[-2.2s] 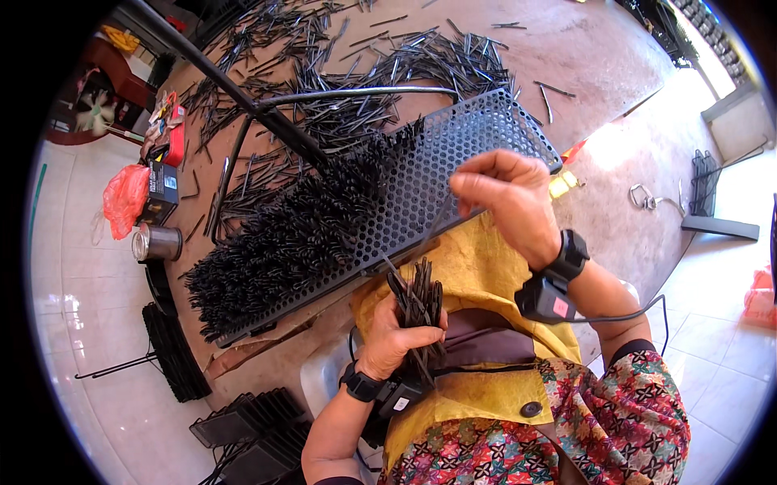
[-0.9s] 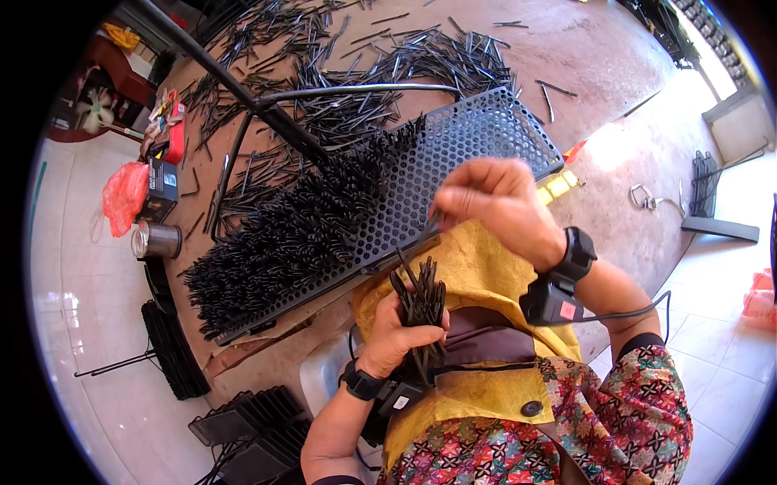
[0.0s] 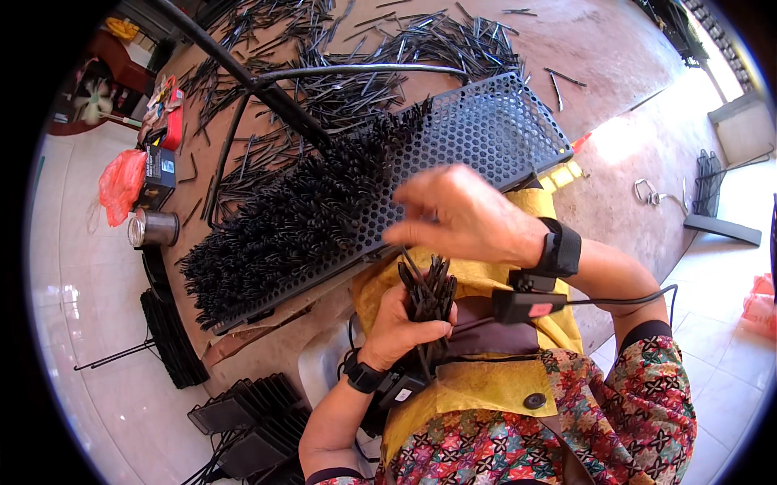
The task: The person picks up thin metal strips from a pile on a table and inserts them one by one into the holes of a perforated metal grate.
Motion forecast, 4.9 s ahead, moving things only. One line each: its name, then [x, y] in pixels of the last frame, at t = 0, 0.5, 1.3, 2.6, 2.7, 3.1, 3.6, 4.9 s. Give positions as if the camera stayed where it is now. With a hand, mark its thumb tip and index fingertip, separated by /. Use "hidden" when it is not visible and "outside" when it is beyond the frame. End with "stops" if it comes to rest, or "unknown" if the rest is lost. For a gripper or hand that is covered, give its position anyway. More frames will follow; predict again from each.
bundle of thin black metal strips: [429, 308] [423, 308] [438, 327] [413, 305] stops
thin black metal strip: hidden [460, 157] [452, 184] hidden hidden hidden hidden hidden
thin black metal strip: hidden hidden hidden hidden hidden [455, 218] [401, 120] hidden
left hand: [449, 328]/[448, 284] [443, 325]/[440, 277] [452, 346]/[459, 309] [436, 320]/[434, 282] [436, 319]/[434, 282] [434, 318]/[429, 283] [434, 317]/[439, 300] [435, 319]/[431, 282]
right hand: [401, 238]/[407, 208] [468, 164]/[469, 147] [451, 142]/[450, 127] [430, 286]/[426, 263] [431, 286]/[429, 263] [469, 180]/[479, 167] [408, 133]/[411, 119] [410, 123]/[411, 113]

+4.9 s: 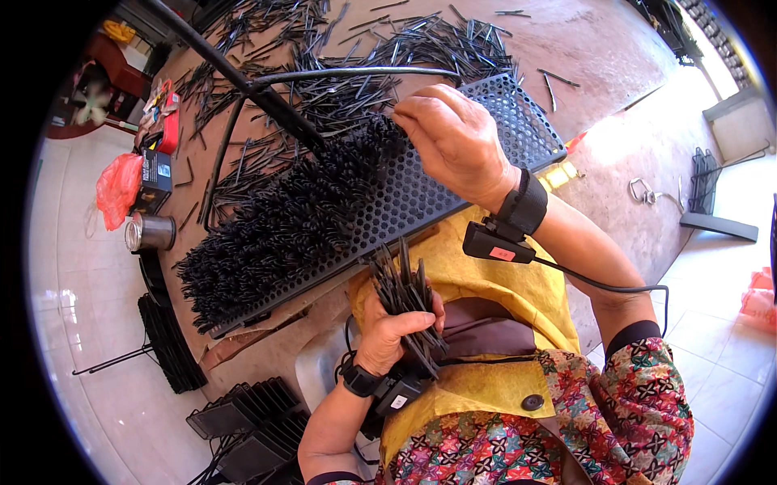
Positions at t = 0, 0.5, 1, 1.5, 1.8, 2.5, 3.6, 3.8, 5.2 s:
thin black metal strip: hidden hidden hidden [461, 151] [468, 142] [489, 184] hidden hidden hidden
thin black metal strip: hidden hidden hidden [451, 167] [446, 142] [446, 142] [446, 142] [446, 142] [452, 147]
left hand: [431, 319]/[427, 283] [431, 321]/[425, 283] [442, 320]/[445, 295] [430, 313]/[424, 265] stops
right hand: [405, 124]/[406, 115] [405, 171]/[406, 144] [430, 259]/[426, 250] [465, 130]/[471, 126] [484, 203]/[472, 164] [500, 219]/[487, 191] [404, 155]/[398, 139] [462, 205]/[440, 170] [464, 217]/[453, 187]

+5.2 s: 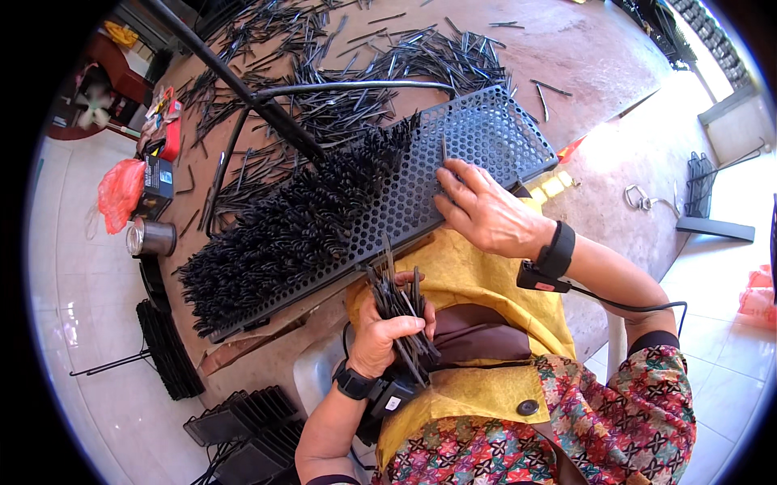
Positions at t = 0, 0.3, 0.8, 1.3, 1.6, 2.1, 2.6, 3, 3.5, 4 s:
bundle of thin black metal strips: [401, 312] [400, 312] [405, 314] [412, 316] [406, 312] [405, 315] [418, 324] [412, 322] [400, 317] [398, 316]
thin black metal strip: [444, 158] [438, 189] hidden hidden hidden hidden hidden hidden hidden hidden
thin black metal strip: hidden hidden hidden [407, 270] [417, 159] hidden hidden hidden hidden hidden
thin black metal strip: hidden hidden hidden hidden hidden hidden [420, 290] [415, 239] hidden hidden
left hand: [420, 324]/[418, 278] [419, 323]/[417, 278] [423, 327]/[421, 279] [430, 326]/[427, 280] [424, 323]/[421, 277] [423, 326]/[422, 280] [439, 336]/[443, 296] [429, 332]/[429, 282] [415, 327]/[413, 273] [416, 325]/[413, 270]
right hand: [457, 226]/[445, 196] [447, 210]/[448, 186] [381, 170]/[383, 158] [407, 247]/[407, 240] [435, 136]/[441, 121] [398, 207]/[397, 172] [420, 273]/[416, 270] [440, 200]/[441, 197] [400, 168]/[403, 163] [400, 237]/[403, 210]

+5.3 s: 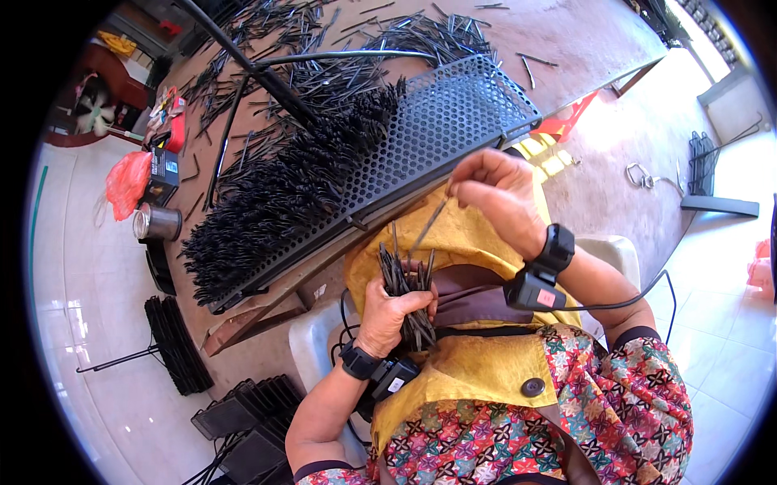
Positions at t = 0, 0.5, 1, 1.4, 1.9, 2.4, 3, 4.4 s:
bundle of thin black metal strips: [409, 291] [388, 283] [391, 286] [395, 287] [400, 291] [401, 287] [379, 284] [395, 274]
thin black metal strip: [430, 223] [388, 124] hidden hidden hidden hidden hidden hidden
left hand: [432, 294]/[420, 269] [406, 280]/[394, 253] [412, 286]/[399, 256] [415, 292]/[404, 254] [421, 297]/[414, 260] [425, 294]/[423, 261] [387, 273]/[377, 249] [410, 285]/[403, 259]
right hand: [458, 188]/[455, 181] [398, 123]/[398, 114] [367, 132]/[373, 132] [370, 134]/[376, 132] [374, 227]/[374, 210] [415, 244]/[419, 240] [431, 297]/[424, 282] [419, 255]/[419, 242]

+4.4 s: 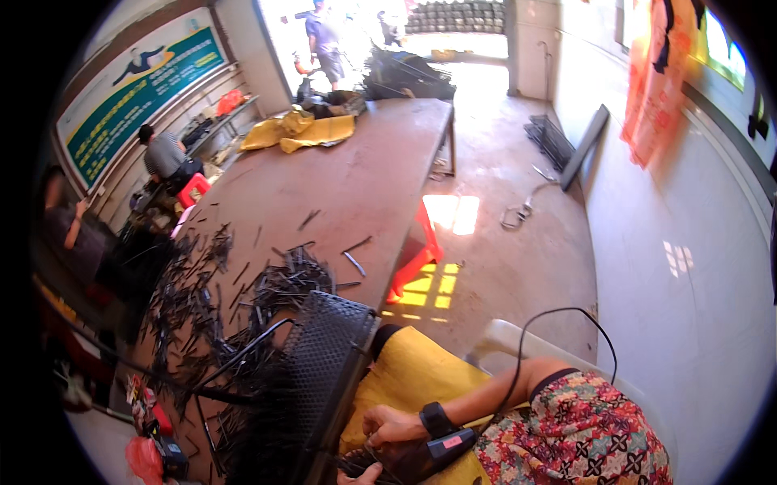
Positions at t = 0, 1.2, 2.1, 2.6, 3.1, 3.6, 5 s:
bundle of thin black metal strips: [359, 464] [360, 472] [344, 473] [344, 474] [346, 474] [345, 476] [340, 477]
thin black metal strip: hidden hidden hidden hidden [350, 453] [294, 394] hidden
left hand: [374, 465]/[359, 453] [374, 467]/[358, 453] [352, 466]/[338, 454] [354, 466]/[339, 455] [354, 463]/[337, 453] [353, 465]/[338, 458] [346, 467]/[337, 460]
right hand: [368, 444]/[365, 435] [285, 386]/[276, 378] [300, 388]/[295, 380] [292, 404]/[281, 399] [347, 453]/[337, 444] [296, 404]/[286, 392] [332, 432]/[325, 423]

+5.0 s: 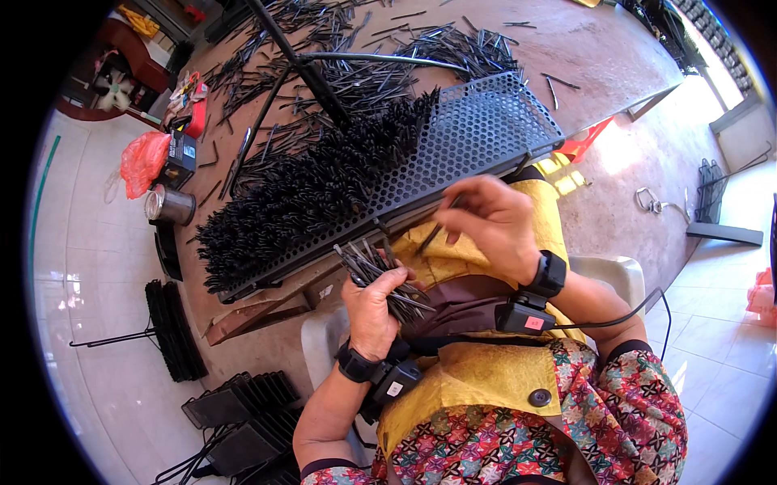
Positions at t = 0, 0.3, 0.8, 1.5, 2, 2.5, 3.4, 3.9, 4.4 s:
bundle of thin black metal strips: [381, 279] [378, 274] [401, 286] [389, 279] [383, 277] [380, 274] [383, 278] [384, 280] [393, 280]
thin black metal strip: [438, 226] [400, 259] hidden hidden hidden hidden hidden hidden hidden
left hand: [400, 272]/[394, 256] [396, 267]/[397, 253] [427, 298]/[428, 269] [412, 277]/[406, 256] [406, 273]/[396, 251] [398, 269]/[393, 252] [401, 269]/[391, 252] [406, 270]/[395, 256] [415, 279]/[404, 258]
right hand: [439, 222]/[442, 206] [427, 318]/[420, 296] [427, 242]/[422, 244] [424, 137]/[426, 128] [395, 189]/[383, 164] [419, 144]/[423, 126] [407, 241]/[404, 225] [448, 322]/[430, 303] [436, 273]/[434, 257]

